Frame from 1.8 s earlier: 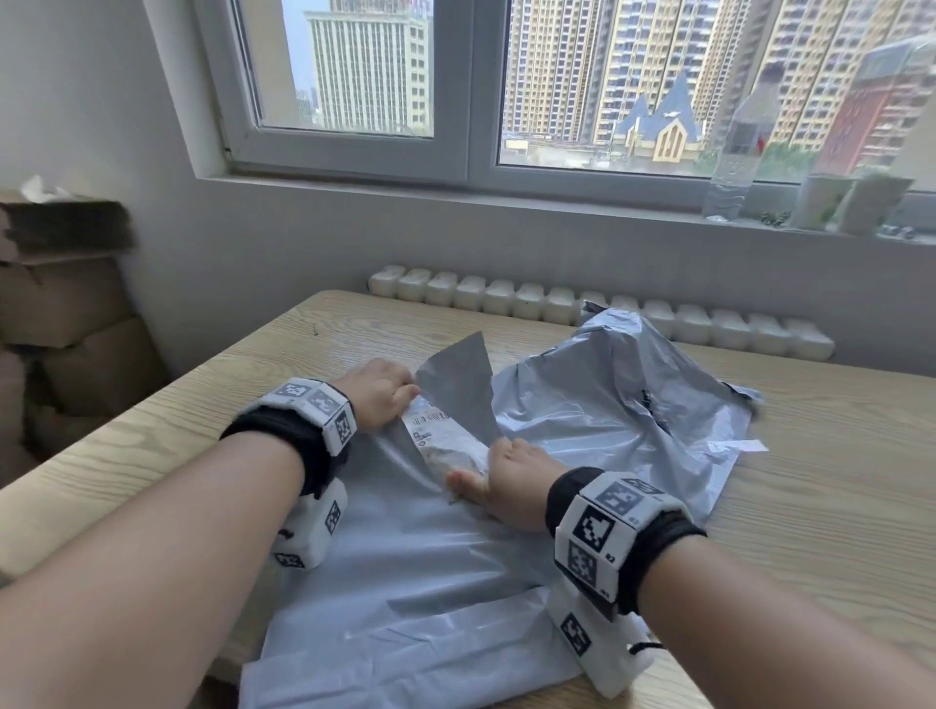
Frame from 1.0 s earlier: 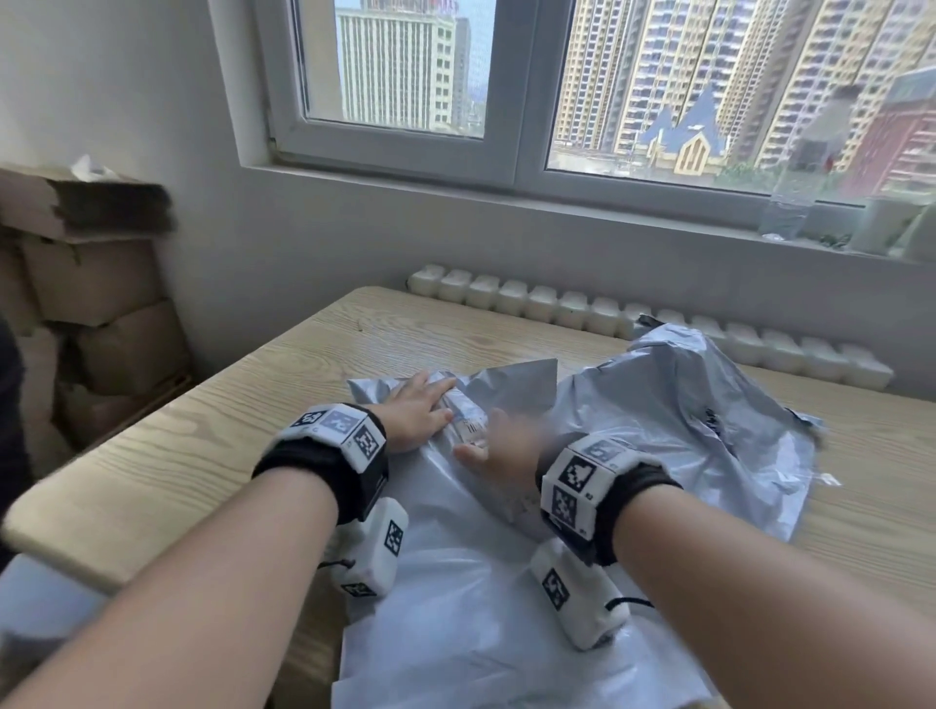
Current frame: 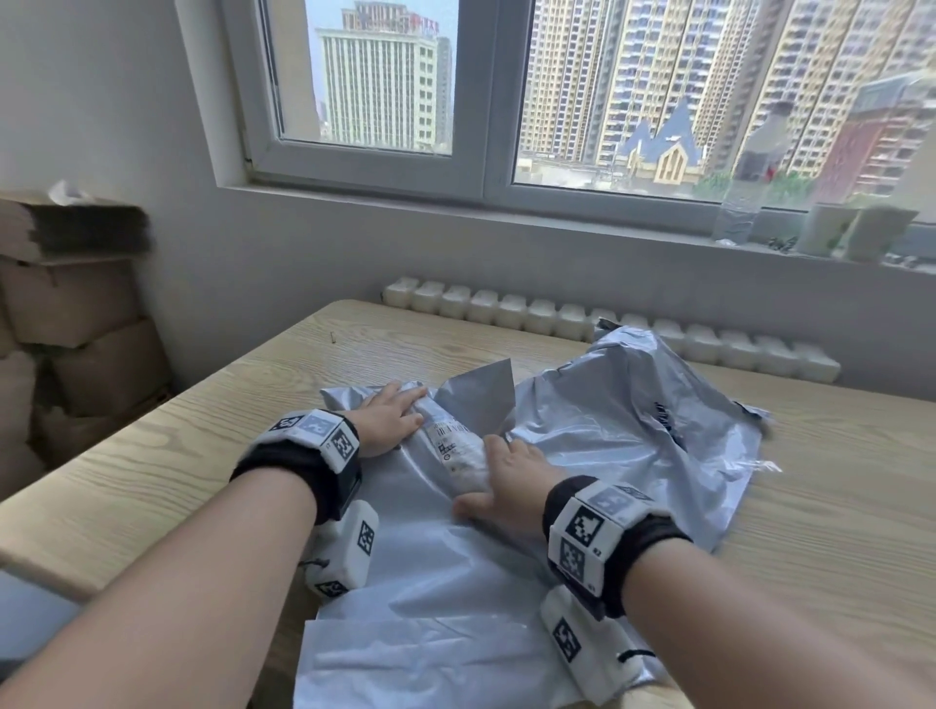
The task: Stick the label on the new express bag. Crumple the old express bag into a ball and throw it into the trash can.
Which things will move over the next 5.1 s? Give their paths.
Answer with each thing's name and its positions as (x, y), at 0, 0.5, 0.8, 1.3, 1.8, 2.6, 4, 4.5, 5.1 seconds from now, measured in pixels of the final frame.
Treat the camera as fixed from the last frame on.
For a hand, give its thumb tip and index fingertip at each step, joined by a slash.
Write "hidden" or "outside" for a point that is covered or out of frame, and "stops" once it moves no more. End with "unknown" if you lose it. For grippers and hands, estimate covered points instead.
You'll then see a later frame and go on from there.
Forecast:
gray express bag with white label: (436, 534) (455, 544) (460, 557) (452, 539) (451, 533) (401, 512) (378, 407) stops
torn, wrinkled gray express bag: (643, 421) (643, 421) (643, 421) (643, 421) (643, 421) (643, 421) (669, 440) (703, 475) (714, 470)
left hand: (419, 417)/(421, 388) (505, 442)/(492, 454) (495, 444)/(478, 447) (354, 438)/(308, 397) (355, 460)/(375, 401) (292, 423)/(330, 401) (614, 410)/(609, 320) (676, 519)/(660, 450) (633, 450)/(646, 453)
right hand: (449, 502)/(485, 451) (473, 529)/(498, 474) (482, 520)/(515, 470) (522, 451)/(556, 466) (545, 433)/(547, 456) (505, 457)/(495, 447) (808, 484)/(778, 453) (753, 493)/(753, 486) (775, 490)/(790, 446)

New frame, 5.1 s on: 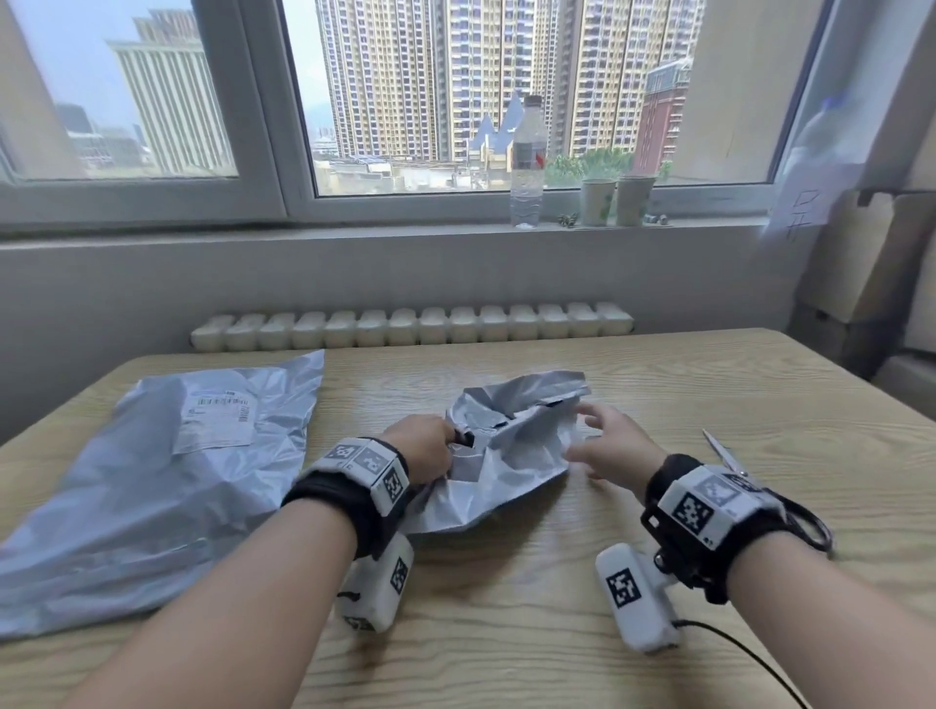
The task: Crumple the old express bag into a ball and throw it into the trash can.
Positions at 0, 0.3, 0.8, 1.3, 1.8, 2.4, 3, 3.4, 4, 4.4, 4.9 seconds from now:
torn, wrinkled gray express bag: (500, 450) (509, 465) (476, 489) (472, 498) (488, 459) (458, 456) (524, 443) (484, 469) (625, 459) (802, 509) outside
left hand: (441, 448)/(462, 446) (448, 465)/(450, 477) (478, 452)/(446, 432) (473, 450)/(468, 440) (503, 479)/(509, 399) (456, 444)/(452, 441) (492, 438)/(498, 415) (488, 467)/(486, 464) (607, 467)/(594, 435) (801, 456)/(770, 488) outside
right hand: (563, 450)/(576, 404) (571, 378)/(565, 386) (478, 485)/(487, 433) (480, 501)/(491, 465) (500, 443)/(497, 434) (468, 463)/(480, 383) (544, 450)/(522, 403) (498, 471)/(492, 413) (630, 464)/(636, 421) (784, 499)/(796, 449) outside

